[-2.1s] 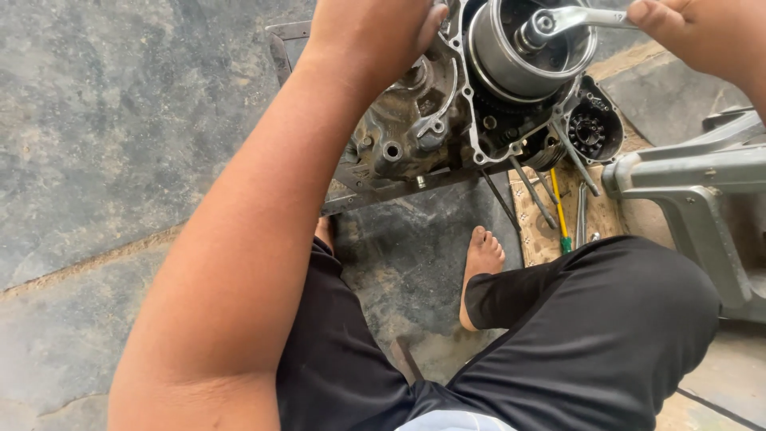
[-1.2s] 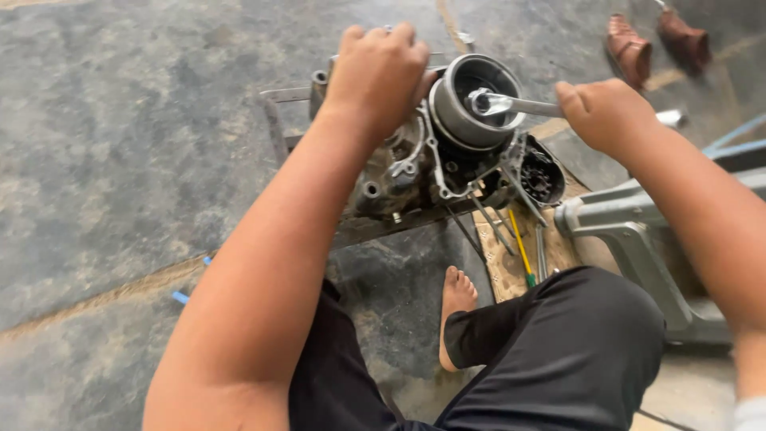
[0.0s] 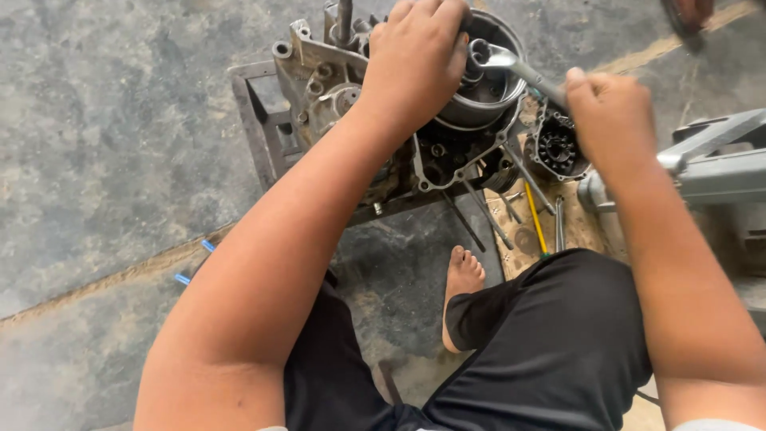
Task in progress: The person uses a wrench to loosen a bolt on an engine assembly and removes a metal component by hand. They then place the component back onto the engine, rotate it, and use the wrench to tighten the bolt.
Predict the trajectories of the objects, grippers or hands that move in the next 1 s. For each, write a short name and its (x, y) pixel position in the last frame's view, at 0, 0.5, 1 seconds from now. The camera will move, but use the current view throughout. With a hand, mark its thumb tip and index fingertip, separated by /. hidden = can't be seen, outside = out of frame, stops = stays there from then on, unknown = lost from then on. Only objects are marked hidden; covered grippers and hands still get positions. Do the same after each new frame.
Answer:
silver ring wrench: (574, 105) (540, 148) (577, 133)
round metal flywheel rotor: (476, 72) (487, 77) (496, 81)
small steel center nut: (474, 65) (484, 53) (479, 71)
right hand: (575, 71)/(571, 102) (517, 133)/(519, 154) (584, 93)/(570, 144)

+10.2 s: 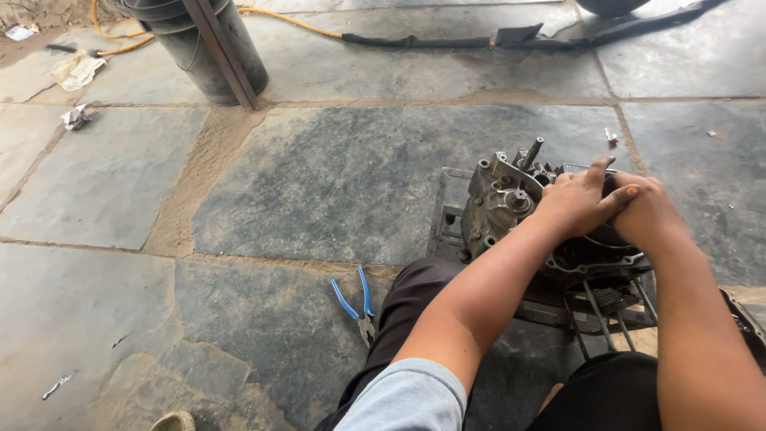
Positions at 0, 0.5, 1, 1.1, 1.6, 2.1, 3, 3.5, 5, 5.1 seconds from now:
left hand: (639, 193)/(604, 155) (642, 197)/(612, 166) (636, 197)/(612, 177) (640, 198)/(615, 176) (638, 193)/(615, 167) (644, 184)/(609, 155) (637, 173)/(603, 176) (636, 178)/(603, 180) (648, 181)/(611, 164) (647, 180)/(607, 165)
right hand: (615, 199)/(609, 187) (617, 197)/(614, 192) (625, 197)/(621, 192) (622, 199)/(616, 193) (627, 200)/(625, 191) (620, 212)/(634, 199) (616, 203)/(639, 184) (618, 195)/(649, 189) (624, 203)/(643, 194) (629, 202)/(634, 188)

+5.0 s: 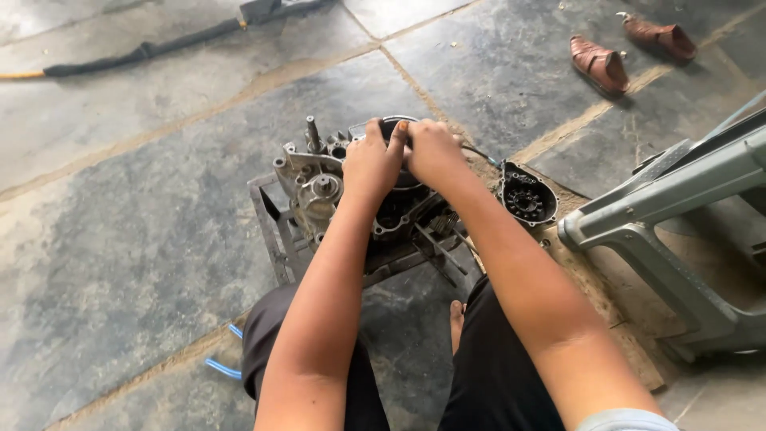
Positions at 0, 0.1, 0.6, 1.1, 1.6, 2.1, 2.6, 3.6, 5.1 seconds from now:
left hand: (405, 127)/(377, 122) (403, 127)/(374, 124) (402, 129)/(383, 134) (396, 123)/(375, 139) (412, 129)/(382, 116) (415, 135)/(387, 119) (413, 133)/(386, 116) (412, 133)/(392, 122) (408, 147)/(399, 135)
right hand: (403, 150)/(413, 136) (405, 148)/(404, 135) (401, 150)/(408, 136) (398, 148)/(403, 127) (402, 150)/(393, 136) (405, 143)/(403, 134) (406, 134)/(402, 128) (407, 143)/(401, 135) unknown

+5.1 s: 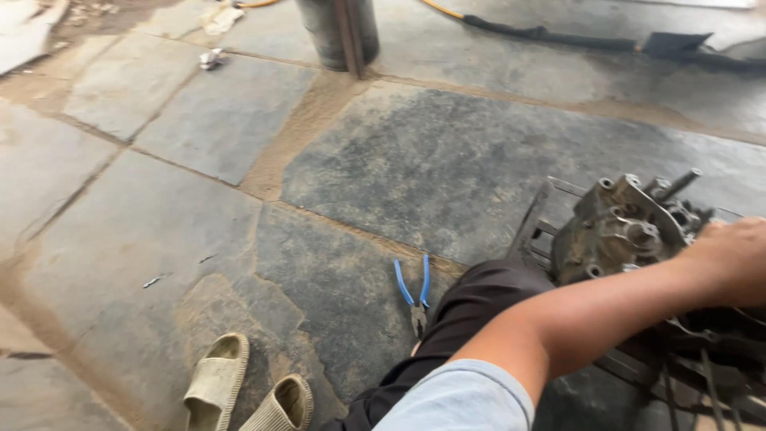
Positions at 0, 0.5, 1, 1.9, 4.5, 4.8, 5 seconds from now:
left hand: outside (674, 217)/(665, 204) (753, 239)/(742, 210) outside unknown

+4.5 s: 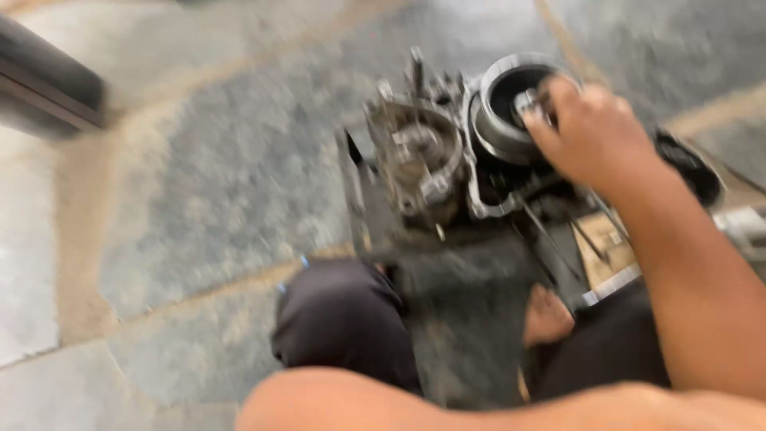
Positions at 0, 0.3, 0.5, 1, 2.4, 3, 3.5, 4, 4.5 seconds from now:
round metal flywheel rotor: (524, 110) (535, 122) (520, 124) (535, 126) (515, 131) (511, 131) (519, 125) stops
small steel center nut: (530, 108) (540, 120) (538, 121) (532, 123) (515, 126) (515, 128) (520, 121) (524, 118) (525, 125)
right hand: (528, 115)/(552, 93) (536, 134)/(571, 118) (517, 143)/(559, 133) (543, 127)/(557, 119) (514, 119)/(528, 110) (521, 134)/(525, 112) (518, 129)/(517, 107) (512, 125)/(531, 101) (512, 130)/(542, 129)

